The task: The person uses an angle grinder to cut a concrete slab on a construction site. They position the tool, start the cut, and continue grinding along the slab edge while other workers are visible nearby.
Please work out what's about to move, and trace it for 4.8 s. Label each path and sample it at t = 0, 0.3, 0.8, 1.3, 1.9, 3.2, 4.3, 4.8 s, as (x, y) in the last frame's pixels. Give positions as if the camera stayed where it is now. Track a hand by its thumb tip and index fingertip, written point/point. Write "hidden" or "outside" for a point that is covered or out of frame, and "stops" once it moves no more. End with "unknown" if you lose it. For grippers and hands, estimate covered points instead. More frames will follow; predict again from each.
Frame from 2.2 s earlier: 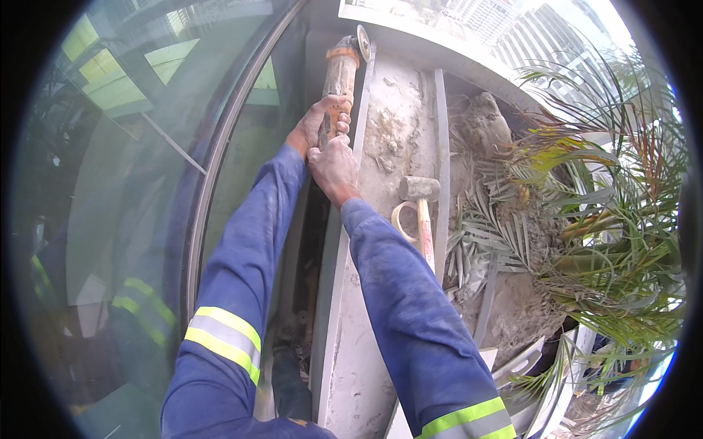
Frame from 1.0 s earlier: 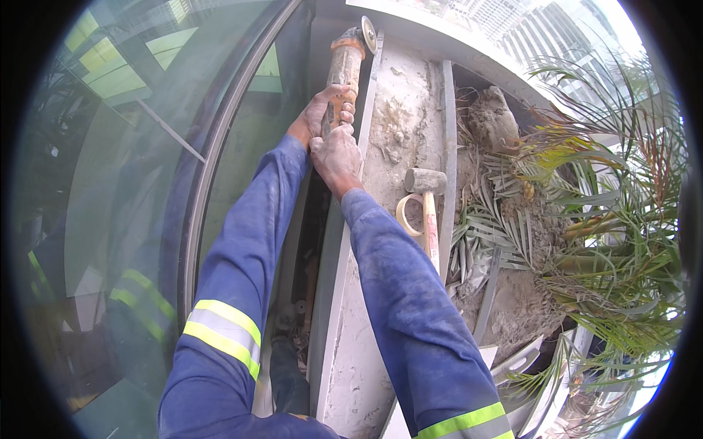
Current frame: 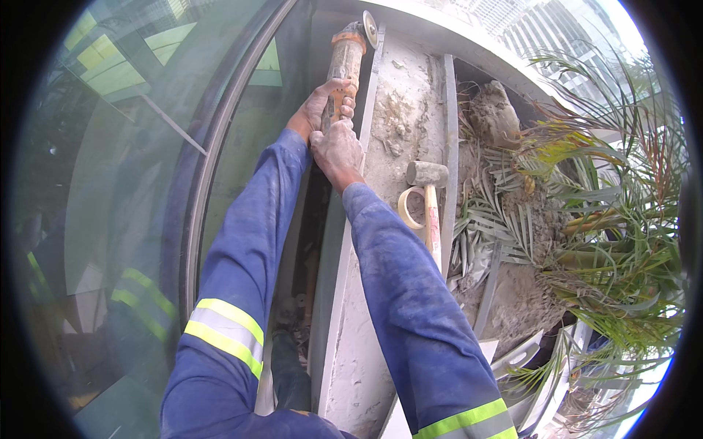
right hand: (319, 137)/(344, 130) (318, 139)/(342, 133) (318, 137)/(344, 132) (319, 138)/(343, 132) (318, 140)/(342, 134) (315, 146)/(336, 142) (317, 139)/(340, 133) (318, 135)/(338, 132)

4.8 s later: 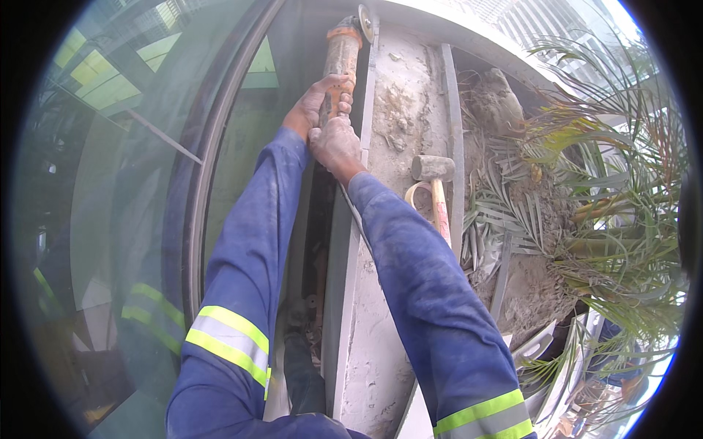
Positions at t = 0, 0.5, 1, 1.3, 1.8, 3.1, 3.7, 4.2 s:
left hand: (347, 76)/(349, 82) (346, 80)/(348, 86) (344, 89)/(345, 96) (343, 90)/(345, 96) (346, 83)/(346, 90) stops
right hand: (316, 134)/(336, 129) (316, 138)/(336, 132) (311, 148)/(333, 143) (310, 148)/(333, 144) (313, 144)/(335, 140) (312, 140)/(336, 137) (313, 138)/(336, 134) (314, 135)/(336, 129)

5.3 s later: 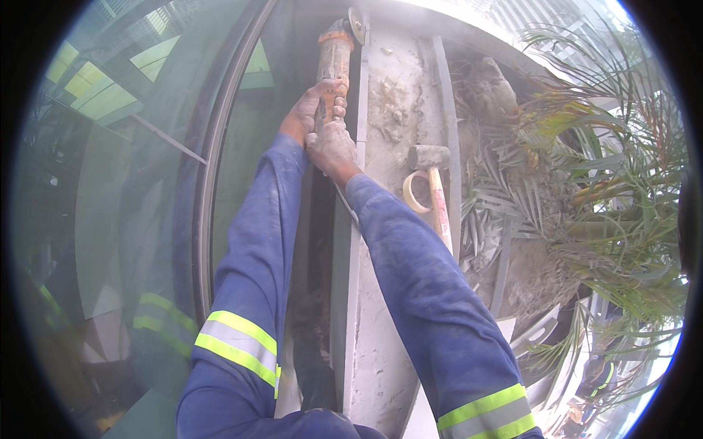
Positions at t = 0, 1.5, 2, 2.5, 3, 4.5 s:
orange corded angle grinder: (333, 71) (335, 71) (333, 72) (346, 85) (398, 140) (460, 250)
left hand: (341, 81)/(342, 87) (341, 78)/(343, 84) (341, 85)/(341, 89) (355, 101)/(355, 108) (406, 167)/(405, 176) (482, 217)/(475, 207)
right hand: (311, 138)/(334, 133) (311, 136)/(334, 130) (310, 141)/(333, 134) (343, 169)/(359, 165) (396, 132)/(388, 144) (463, 249)/(451, 238)

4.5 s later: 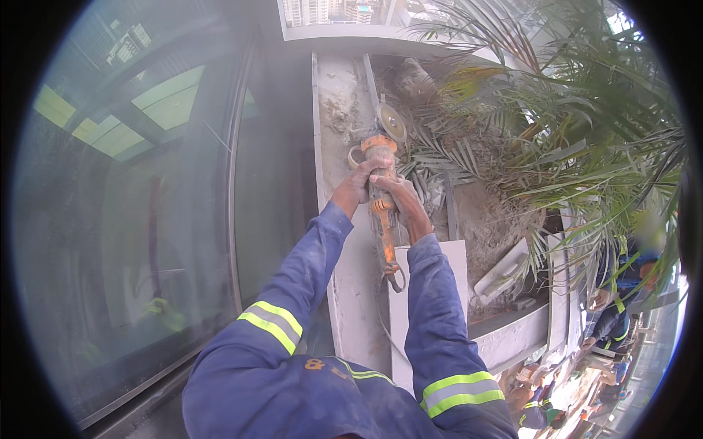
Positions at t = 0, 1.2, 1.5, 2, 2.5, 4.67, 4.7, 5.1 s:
orange corded angle grinder: (381, 184) (374, 179) (376, 176) (371, 172) (368, 172) (356, 191) (353, 189) (340, 186)
left hand: (387, 159)/(389, 159) (375, 147)/(379, 154) (373, 147)/(376, 149) (370, 149)/(376, 150) (370, 150)/(374, 154) (355, 165)/(360, 166) (358, 166)/(361, 166) (344, 165)/(349, 164)
right hand: (375, 178)/(374, 179) (396, 207)/(373, 210) (389, 211)/(373, 209) (385, 205)/(372, 212) (381, 201)/(376, 214) (400, 350)/(421, 338) (404, 344)/(422, 334) (353, 260)/(361, 255)

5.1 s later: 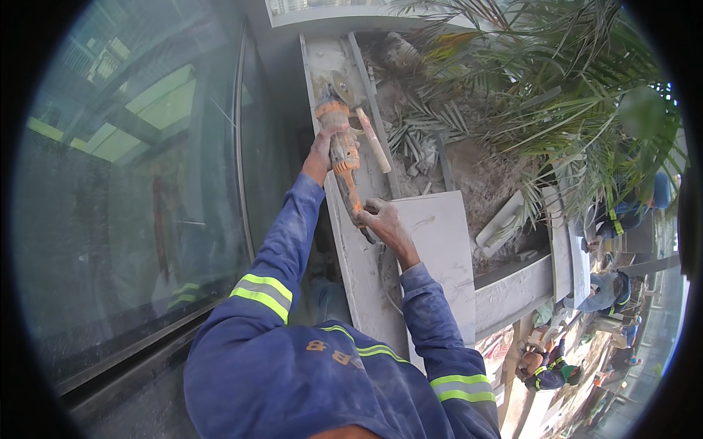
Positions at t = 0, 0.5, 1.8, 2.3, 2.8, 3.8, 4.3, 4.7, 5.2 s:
orange corded angle grinder: (341, 145) (335, 138) (297, 80) (290, 65) (286, 65) stops
left hand: (342, 125)/(347, 126) (337, 120)/(342, 124) (308, 87)/(307, 86) (301, 73)/(299, 75) (296, 70)/(294, 71) (298, 73)/(295, 73) stops
right hand: (359, 212)/(366, 209) (332, 191)/(338, 195) (301, 122)/(308, 123) (287, 102)/(289, 109) (283, 101)/(287, 106) stops

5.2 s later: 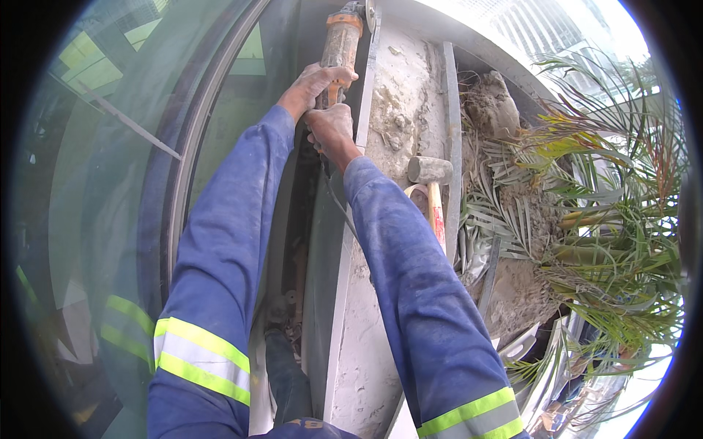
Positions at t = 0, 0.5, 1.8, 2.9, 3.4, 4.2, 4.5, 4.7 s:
right hand: (306, 111)/(312, 123) (306, 114)/(311, 126) (308, 127)/(312, 138) (308, 120)/(311, 131) (307, 123)/(310, 131) (307, 126)/(310, 138) (306, 126)/(309, 139) (305, 121)/(308, 133)

